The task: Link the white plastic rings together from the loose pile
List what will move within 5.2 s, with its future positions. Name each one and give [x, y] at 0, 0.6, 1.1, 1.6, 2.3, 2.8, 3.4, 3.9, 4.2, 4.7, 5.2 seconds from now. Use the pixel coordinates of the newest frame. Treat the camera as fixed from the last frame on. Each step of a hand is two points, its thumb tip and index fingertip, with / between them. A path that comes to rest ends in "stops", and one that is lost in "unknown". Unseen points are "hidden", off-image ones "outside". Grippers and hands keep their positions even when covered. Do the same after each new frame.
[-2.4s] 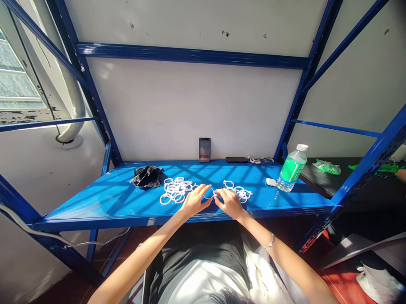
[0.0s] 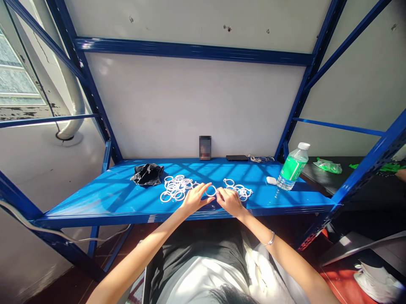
left hand: [213, 197]/[212, 184] [209, 192]/[205, 198] [210, 193]/[204, 200] [216, 201]/[212, 188] [211, 194]/[206, 200] [210, 194]/[206, 198] [209, 193]/[205, 198] [212, 196]/[208, 197] [216, 202]/[210, 191] stops

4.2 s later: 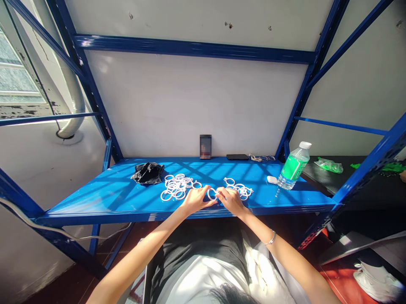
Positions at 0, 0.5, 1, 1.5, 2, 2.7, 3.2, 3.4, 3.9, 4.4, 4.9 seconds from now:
left hand: [216, 201]/[211, 190] [214, 198]/[212, 187] [216, 201]/[213, 189] [212, 196]/[212, 183] stops

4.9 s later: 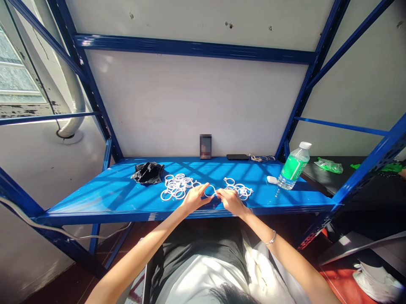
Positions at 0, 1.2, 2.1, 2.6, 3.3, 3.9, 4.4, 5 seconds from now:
white plastic ring: [210, 191] [210, 190] [214, 191] [213, 191] [211, 189] [196, 177] stops
white plastic ring: [230, 182] [230, 182] [230, 182] [230, 182] [230, 182] [229, 181] [226, 181] [212, 183]
left hand: [212, 196]/[211, 183] [213, 195]/[212, 182] [211, 192]/[208, 196] [210, 191]/[205, 199] [210, 187]/[209, 195] [200, 182]/[200, 184] [195, 181]/[194, 179] [207, 188]/[207, 184]
right hand: [220, 193]/[216, 197] [218, 190]/[215, 188] [222, 188]/[220, 192] [221, 188]/[220, 194] [219, 188]/[217, 191] [223, 188]/[222, 183] [224, 188]/[220, 187] [217, 195]/[208, 191]

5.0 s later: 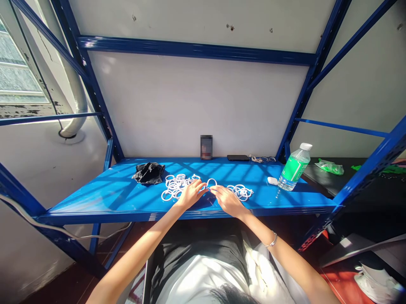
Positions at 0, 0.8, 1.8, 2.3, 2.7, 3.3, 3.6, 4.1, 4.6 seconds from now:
white plastic ring: [212, 184] [217, 199] [215, 199] [219, 193] [216, 195] [212, 191] [211, 191] [210, 192] [204, 205]
left hand: [207, 189]/[207, 185] [211, 194]/[212, 196] [214, 194]/[213, 198] [216, 195]/[214, 199] [217, 197]/[213, 202] [211, 187]/[208, 195] [212, 187]/[210, 194] [217, 198]/[215, 191] [211, 211]/[210, 203]
right hand: [217, 196]/[208, 192] [216, 194]/[211, 194] [216, 197]/[212, 192] [218, 193]/[214, 185] [216, 195]/[213, 191] [217, 192]/[215, 188] [217, 192]/[215, 191] [216, 193]/[216, 195] [210, 207]/[210, 209]

